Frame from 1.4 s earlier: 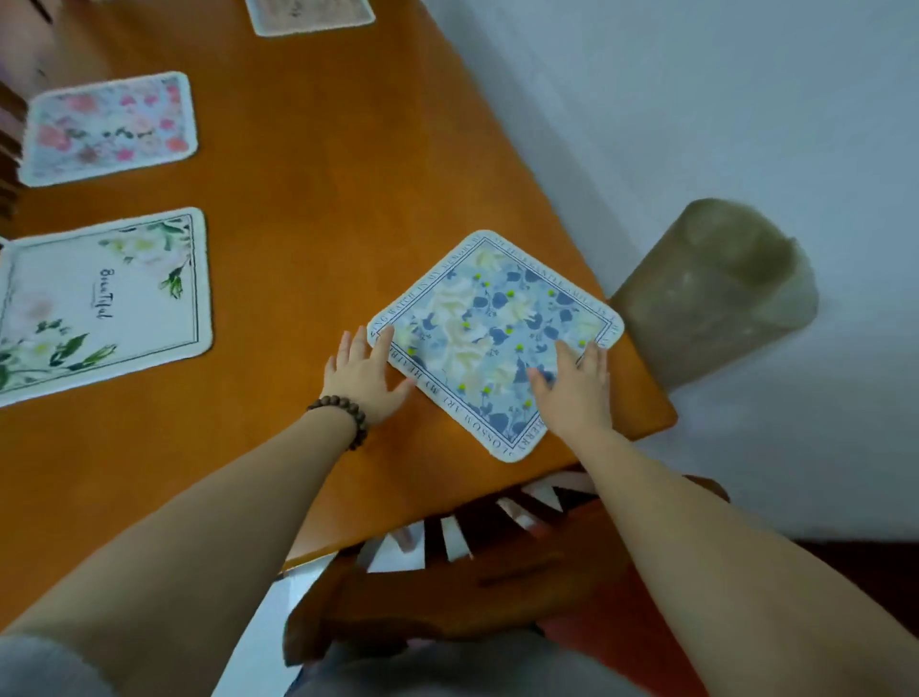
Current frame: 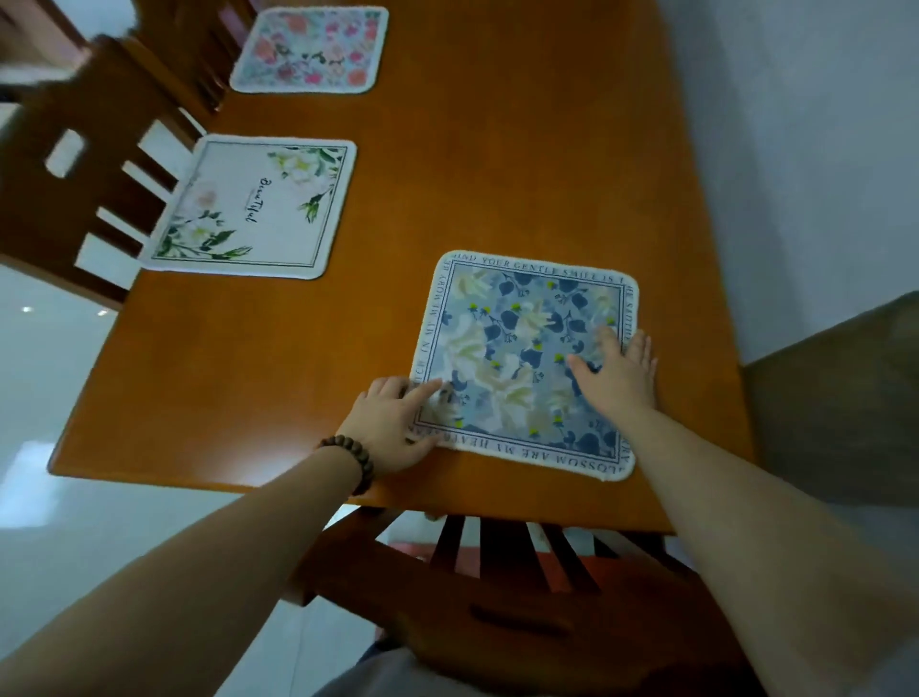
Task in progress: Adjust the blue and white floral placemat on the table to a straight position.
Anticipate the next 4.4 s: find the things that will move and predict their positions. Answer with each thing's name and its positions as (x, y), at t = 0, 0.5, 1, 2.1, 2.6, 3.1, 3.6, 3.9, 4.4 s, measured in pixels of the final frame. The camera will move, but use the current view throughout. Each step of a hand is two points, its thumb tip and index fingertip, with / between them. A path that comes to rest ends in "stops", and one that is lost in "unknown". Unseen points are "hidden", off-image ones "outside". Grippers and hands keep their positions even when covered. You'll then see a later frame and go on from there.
blue and white floral placemat: (526, 358) (489, 364) (489, 367) (525, 374) (529, 374) (526, 394) (522, 397) (522, 398) (523, 406)
left hand: (440, 428)/(438, 372) (412, 419)/(412, 357) (440, 332)/(424, 273) (430, 436)/(413, 387) (485, 471)/(443, 382) (466, 525)/(445, 412) (462, 519)/(443, 405) (463, 525)/(451, 412) (470, 505)/(450, 411)
right hand: (568, 352)/(603, 324) (535, 343)/(576, 299) (529, 414)/(593, 390) (577, 329)/(608, 303) (563, 435)/(608, 399) (540, 530)/(596, 422) (553, 525)/(588, 422) (554, 525)/(592, 422) (556, 505)/(598, 424)

